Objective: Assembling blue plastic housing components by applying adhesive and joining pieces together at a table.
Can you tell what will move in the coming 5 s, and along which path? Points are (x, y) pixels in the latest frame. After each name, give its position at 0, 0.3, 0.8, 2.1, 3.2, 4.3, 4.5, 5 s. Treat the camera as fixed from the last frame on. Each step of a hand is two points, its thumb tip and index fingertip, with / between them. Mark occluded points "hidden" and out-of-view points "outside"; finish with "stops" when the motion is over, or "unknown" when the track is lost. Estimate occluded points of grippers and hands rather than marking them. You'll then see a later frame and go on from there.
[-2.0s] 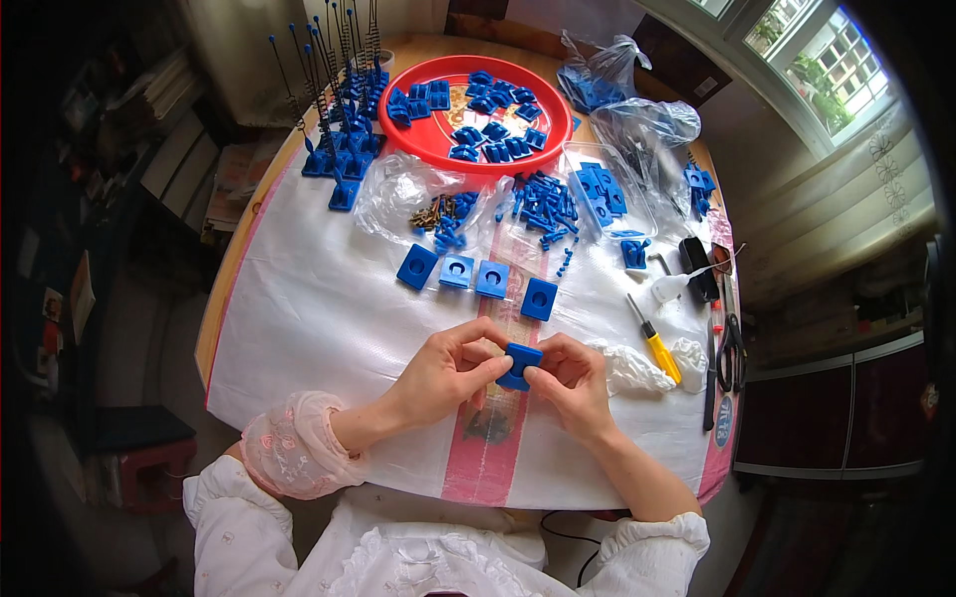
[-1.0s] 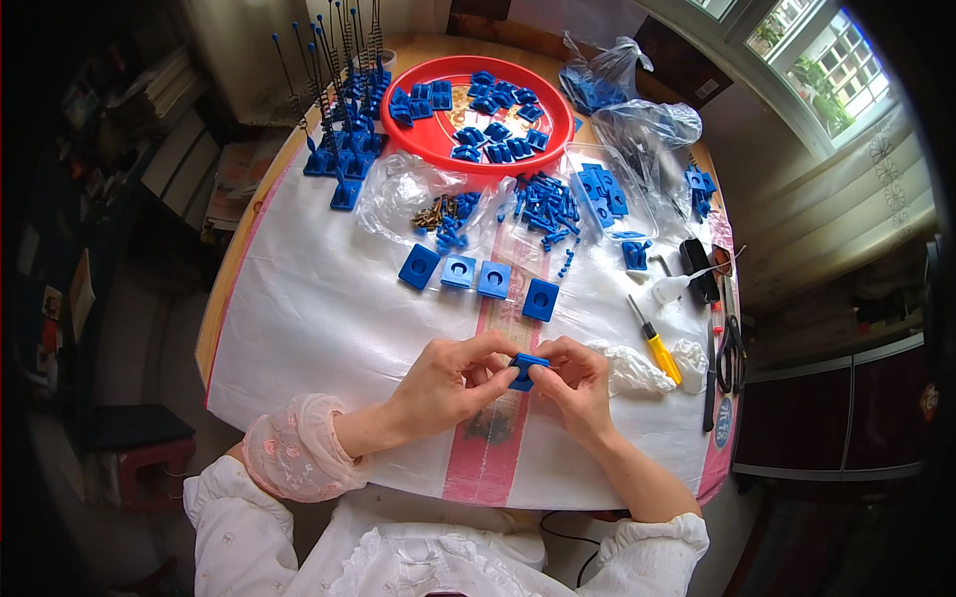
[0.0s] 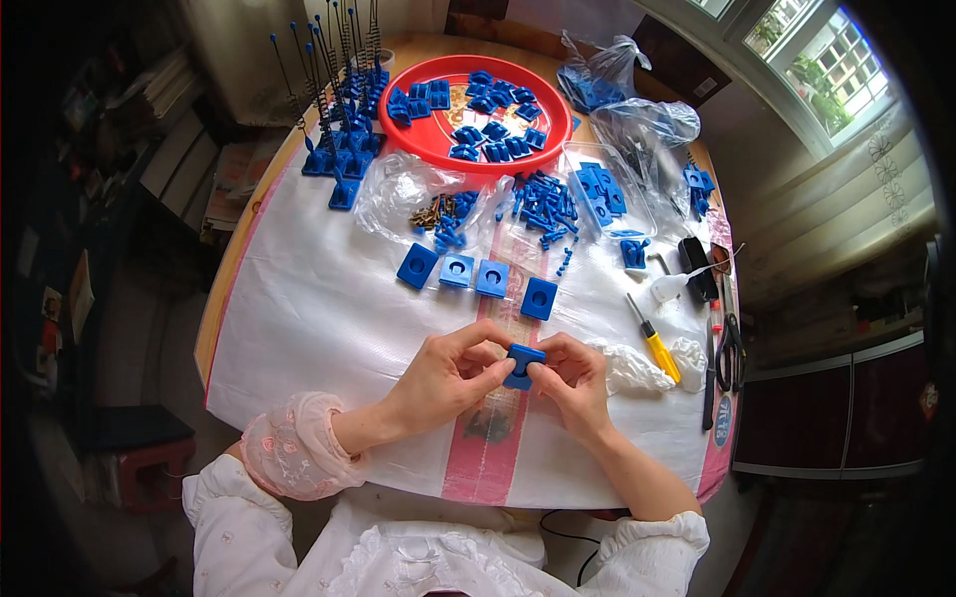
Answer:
blue plastic housing: (521, 364) (521, 365) (519, 365) (523, 358) (472, 354) (379, 258) stops
left hand: (512, 369)/(515, 355) (510, 366)/(511, 355) (509, 364)/(510, 354) (507, 371)/(507, 348) (449, 358)/(445, 332) (364, 255)/(360, 255) (353, 259)/(351, 260) (430, 255)/(433, 236)
right hand: (531, 367)/(528, 355) (530, 369)/(527, 357) (528, 369)/(527, 359) (530, 370)/(529, 354) (544, 347)/(530, 338) stops

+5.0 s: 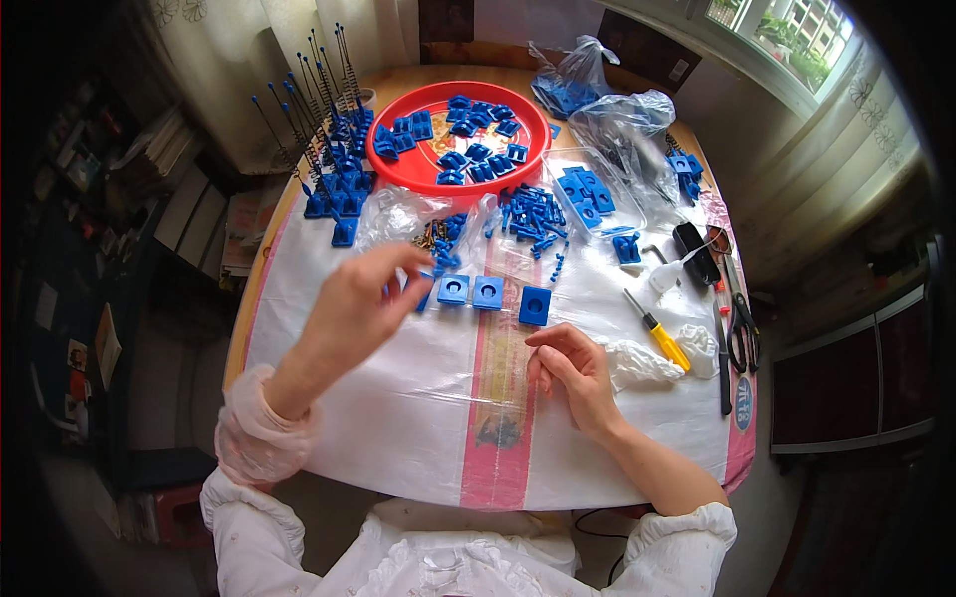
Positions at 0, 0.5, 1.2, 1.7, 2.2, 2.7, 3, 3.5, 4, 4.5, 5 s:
blue plastic housing: (535, 306) (535, 306) (535, 306) (535, 306) (535, 306) (535, 306) (535, 306) (537, 302) (474, 350) (487, 363) (509, 384)
right hand: (543, 350)/(531, 345) (540, 351)/(528, 346) (542, 351)/(529, 345) (544, 351)/(531, 346) (541, 351)/(529, 346) (570, 335)/(555, 334) (576, 333)/(561, 333) (573, 334)/(559, 332) (567, 336)/(553, 337) (539, 359)/(536, 343) (534, 365)/(529, 353)

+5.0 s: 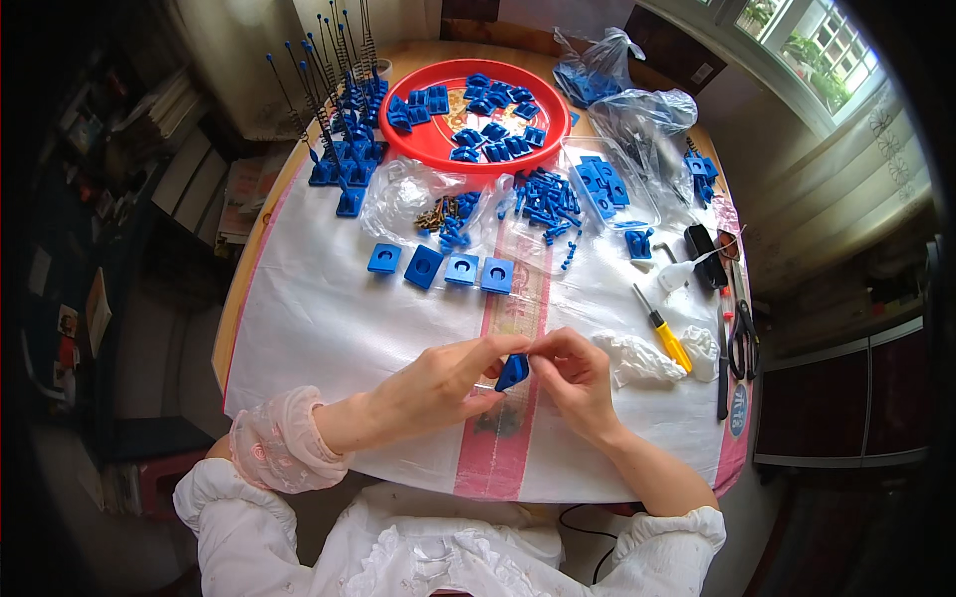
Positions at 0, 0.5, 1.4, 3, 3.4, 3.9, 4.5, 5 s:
blue plastic housing: (512, 372) (499, 358) (507, 366) (519, 359) (520, 369) (502, 369) (493, 345) (484, 343)
left hand: (498, 397)/(523, 343) (491, 384)/(489, 314) (494, 332)/(513, 353) (491, 389)/(498, 379) (499, 398)/(513, 394) (493, 392)/(517, 348) (491, 370)/(504, 327) (476, 296)/(486, 268)
right hand: (539, 354)/(535, 341) (570, 330)/(567, 329) (524, 370)/(521, 350) (517, 379)/(524, 342) (528, 374)/(523, 345) (513, 383)/(514, 350) (531, 358)/(530, 335) unknown

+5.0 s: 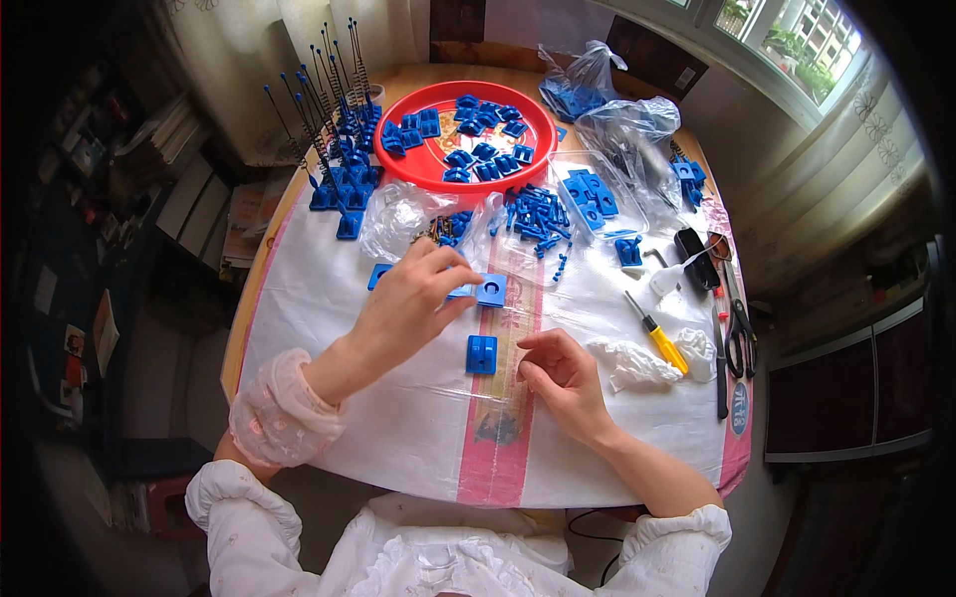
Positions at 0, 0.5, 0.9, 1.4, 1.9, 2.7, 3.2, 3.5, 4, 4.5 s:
blue plastic housing: (491, 290) (491, 291) (500, 299) (463, 325) (441, 346) (439, 348) (439, 348) (439, 348) (439, 348) hidden
left hand: (471, 310)/(478, 283) (483, 311)/(501, 266) (489, 325)/(516, 275) (464, 362)/(482, 302) (450, 375)/(447, 331) (436, 366)/(440, 324) (421, 228)/(416, 225) (430, 230)/(424, 225) (425, 229)/(423, 220) (503, 371)/(505, 363)

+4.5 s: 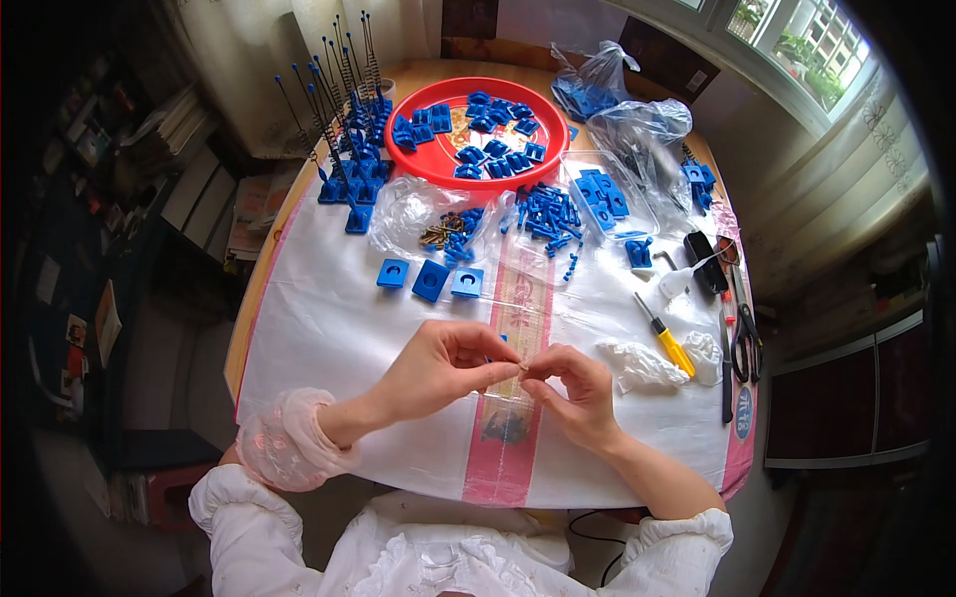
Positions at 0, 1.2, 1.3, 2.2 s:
small brass screw: (523, 366) (516, 361) (515, 361) (531, 344)
left hand: (512, 370)/(515, 362) (414, 357)/(429, 326) (405, 355)/(420, 324) (500, 299)/(509, 272)
right hand: (528, 382)/(530, 367) (530, 371)/(528, 360) (529, 370)/(528, 359) (544, 353)/(546, 346)

